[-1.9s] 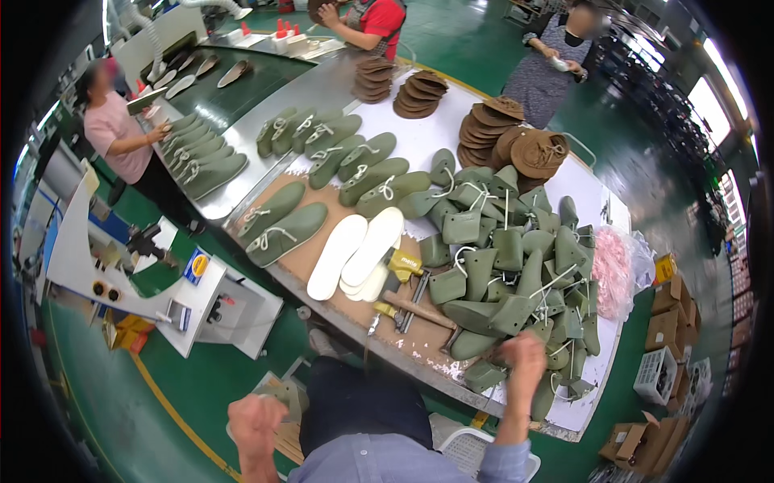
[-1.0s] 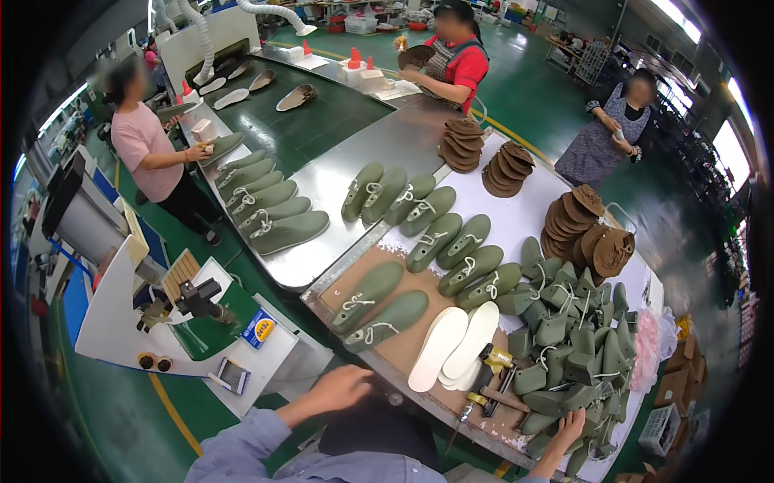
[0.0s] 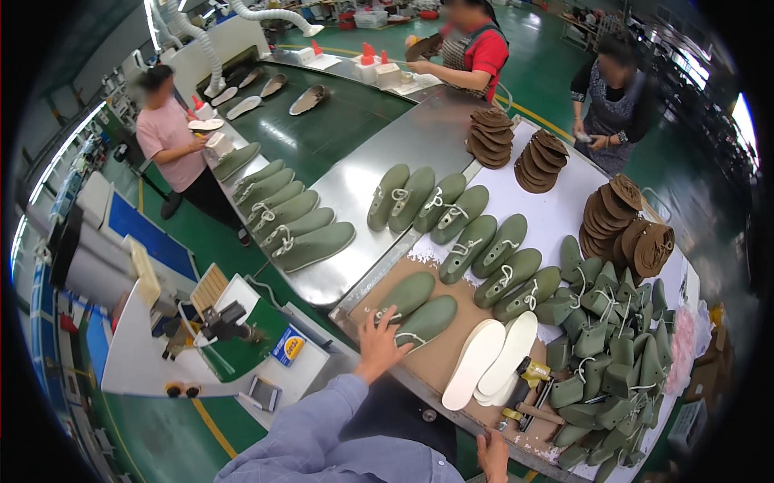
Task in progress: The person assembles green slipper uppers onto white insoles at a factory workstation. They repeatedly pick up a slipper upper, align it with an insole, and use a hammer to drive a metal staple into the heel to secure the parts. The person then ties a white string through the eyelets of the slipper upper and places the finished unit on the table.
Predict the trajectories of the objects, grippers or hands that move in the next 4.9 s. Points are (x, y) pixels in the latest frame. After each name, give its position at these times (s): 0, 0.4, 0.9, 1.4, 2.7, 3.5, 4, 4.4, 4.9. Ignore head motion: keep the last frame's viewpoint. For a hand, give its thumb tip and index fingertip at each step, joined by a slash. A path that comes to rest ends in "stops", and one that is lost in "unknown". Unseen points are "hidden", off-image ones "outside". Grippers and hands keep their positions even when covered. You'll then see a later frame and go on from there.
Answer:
green shoe last with white string: (402, 301) (347, 255) (345, 260) stops
green shoe last with white string: (423, 322) (367, 276) (364, 283) stops
green shoe last with white string: (387, 197) (387, 197) (390, 185) (348, 163) (340, 171) stops
green shoe last with white string: (411, 199) (411, 199) (415, 189) (368, 166) (362, 170) stops
green shoe last with white string: (468, 248) (468, 248) (468, 248) (468, 248) (453, 225) (430, 185) stops
green shoe last with white string: (499, 245) (499, 245) (499, 245) (499, 245) (494, 236) (430, 213) stops
green shoe last with white string: (507, 278) (507, 278) (507, 278) (507, 278) (507, 278) (465, 230) (443, 237) stops
green shoe last with white string: (527, 293) (527, 293) (527, 293) (527, 293) (527, 293) (492, 240) (474, 243) stops
green shoe last with string and pin: (554, 309) (554, 309) (554, 309) (554, 309) (554, 309) (554, 309) (554, 309) (554, 309) (522, 297)
stack of white insoles: (473, 363) (473, 363) (473, 363) (473, 363) (473, 363) (473, 363) (473, 363) (480, 357) (479, 347)
left hand: (410, 345)/(399, 326) (352, 290)/(339, 272) (409, 212)/(395, 198) (371, 186)/(358, 166) (428, 245)/(430, 222) (467, 255)/(468, 236) (426, 336)/(437, 321) (449, 385)/(457, 361) (386, 398)/(378, 382)
right hand: (480, 437)/(487, 431) (427, 401)/(436, 397) (437, 361)/(447, 358) (439, 320)/(458, 314) (472, 254)/(497, 245) (473, 257)/(489, 254) (493, 381)/(505, 386) (534, 370)/(541, 369) (517, 287)/(528, 281)

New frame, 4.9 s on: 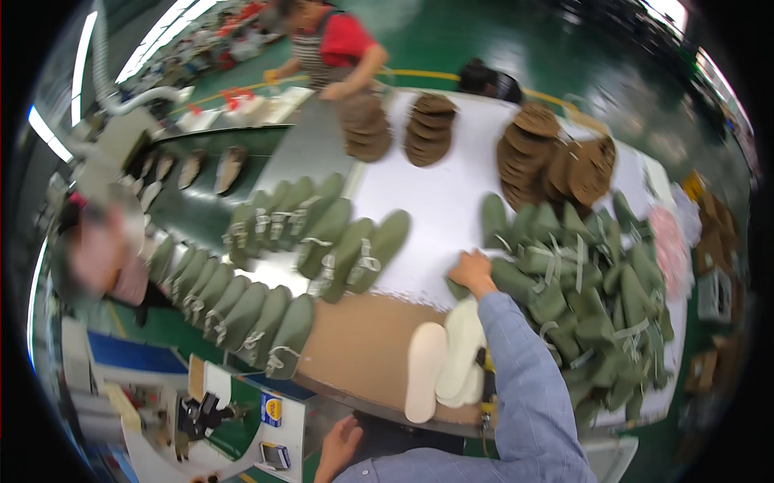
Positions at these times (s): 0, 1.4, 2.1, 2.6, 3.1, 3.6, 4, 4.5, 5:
green shoe last with string and pin: (463, 278) (314, 377) (315, 389) (315, 399) (295, 397) (340, 389) (334, 371) (336, 370) (336, 365)
left hand: (359, 431)/(349, 418) (334, 352)/(338, 337) (351, 377)/(339, 346) (354, 386)/(335, 357) (355, 390)/(340, 363) (376, 390)/(358, 360) (371, 378)/(366, 360) (369, 383)/(367, 364) (365, 373)/(359, 354)
right hand: (452, 271)/(464, 257) (337, 366)/(345, 344) (357, 383)/(370, 370) (353, 384)/(358, 376) (335, 393)/(339, 387) (324, 374)/(324, 373) (396, 408)/(393, 398) (373, 384)/(379, 386) (403, 387)/(398, 390)

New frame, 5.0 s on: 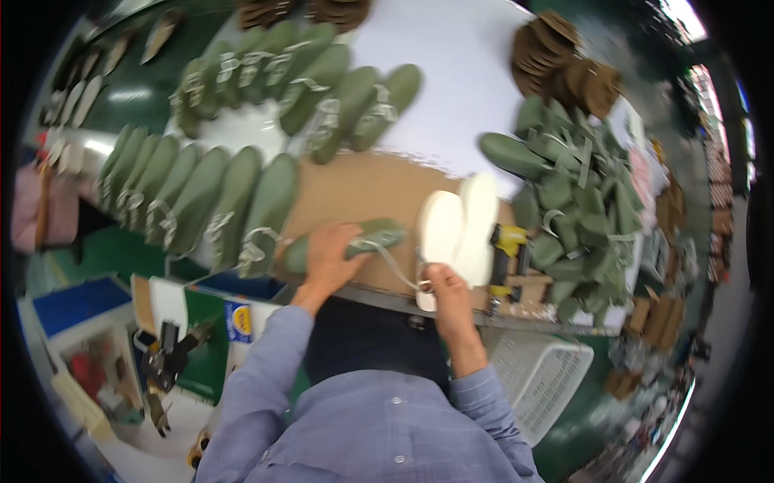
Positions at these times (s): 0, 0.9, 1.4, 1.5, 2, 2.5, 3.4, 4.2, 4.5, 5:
green shoe last with string and pin: (345, 245) (366, 290) (348, 302) (346, 303) (338, 309) (338, 314) (339, 324) (336, 314) (340, 330) (330, 311)
hammer with wooden handle: (526, 280) (518, 273) (544, 290) (559, 287) (417, 277) (380, 273) (391, 298) (394, 273) (390, 282) (406, 276)
left hand: (364, 255)/(358, 231) (266, 394)/(280, 382) (331, 342)/(336, 332) (337, 326)/(340, 317) (358, 307)/(363, 308) (368, 307)/(370, 301) (367, 301)/(368, 308) stops
right hand: (428, 267)/(418, 272) (540, 265)/(528, 277) (564, 287)/(558, 279) (574, 289)/(561, 274) (408, 297)/(412, 293) (363, 288)/(372, 283) (406, 310)/(398, 300) (404, 302)/(392, 285) (399, 304)/(390, 294) (406, 309)/(410, 305)

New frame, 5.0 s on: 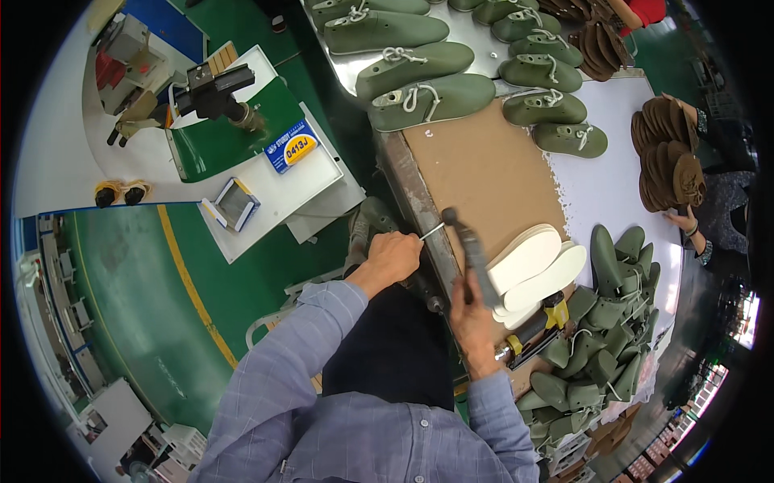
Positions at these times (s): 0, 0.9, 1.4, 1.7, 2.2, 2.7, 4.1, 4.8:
green shoe last with string and pin: (377, 221) hidden (549, 152) (515, 203) (474, 181) (474, 173) (472, 178) (469, 136)
hammer with wooden handle: (470, 260) (536, 366) (536, 366) (536, 366) (536, 366) (536, 366) (535, 239) (533, 341)
left hand: (420, 245)/(409, 251) (653, 305)/(664, 283) (493, 227)/(506, 179) (493, 218)/(521, 196) (471, 214)/(495, 196) (467, 209)/(491, 194) (474, 206)/(495, 185) (585, 232)/(608, 221)

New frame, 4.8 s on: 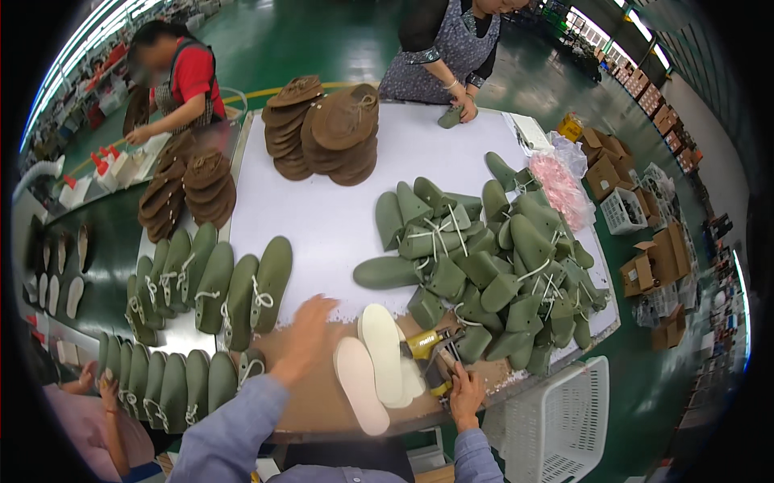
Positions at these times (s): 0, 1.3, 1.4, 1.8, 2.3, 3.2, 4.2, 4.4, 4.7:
green shoe last with string and pin: (426, 307) (334, 350) (314, 378) (304, 397) (326, 410) (310, 413) stops
hammer with wooden handle: (450, 359) (465, 366) stops
left hand: (341, 329)/(335, 303) (354, 377)/(358, 351) (327, 392)/(325, 367) (322, 429)/(316, 407) (357, 447)/(362, 431) (332, 428)/(331, 416) (327, 400)/(308, 390) (328, 402)/(308, 393) (330, 407)/(311, 395)
right hand: (456, 380)/(458, 367) (373, 351)/(362, 349) (356, 375)/(351, 374) (338, 377)/(337, 380) (364, 399)/(366, 389) (319, 357)/(324, 359) (313, 385)/(312, 377) (334, 391)/(332, 387) (332, 398)/(334, 395)

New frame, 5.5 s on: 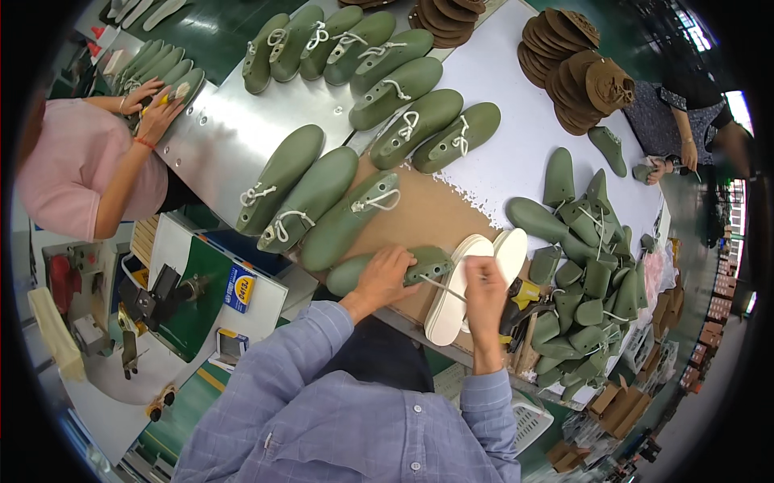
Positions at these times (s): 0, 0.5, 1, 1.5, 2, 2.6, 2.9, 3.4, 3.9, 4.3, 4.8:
green shoe last with string and pin: (388, 269) (388, 271) (388, 271) (384, 270) (388, 271) (388, 270) (391, 269) (388, 268) (386, 267) (384, 240) (385, 211)
hammer with wooden handle: (527, 338) (527, 338) (527, 338) (527, 338) (527, 338) (527, 338) (530, 323) (556, 329) (487, 307) (530, 308) (541, 354)
left hand: (413, 283)/(410, 259) (413, 289)/(413, 264) (413, 289)/(412, 264) (412, 287)/(411, 264) (413, 290)/(413, 263) (412, 289)/(411, 264) (411, 284)/(408, 261) (408, 281)/(406, 260) (409, 286)/(406, 261) (390, 246)/(383, 228) (391, 217)/(380, 196)
right hand: (469, 259)/(465, 260) (439, 284)/(440, 283) (492, 255)/(476, 280) (455, 265)/(438, 288) (484, 263)/(471, 277) (428, 275)/(433, 270) (519, 335)/(536, 330) (533, 342)/(546, 329) (462, 327)/(477, 304) (516, 330)/(527, 318) (560, 269)/(567, 266)

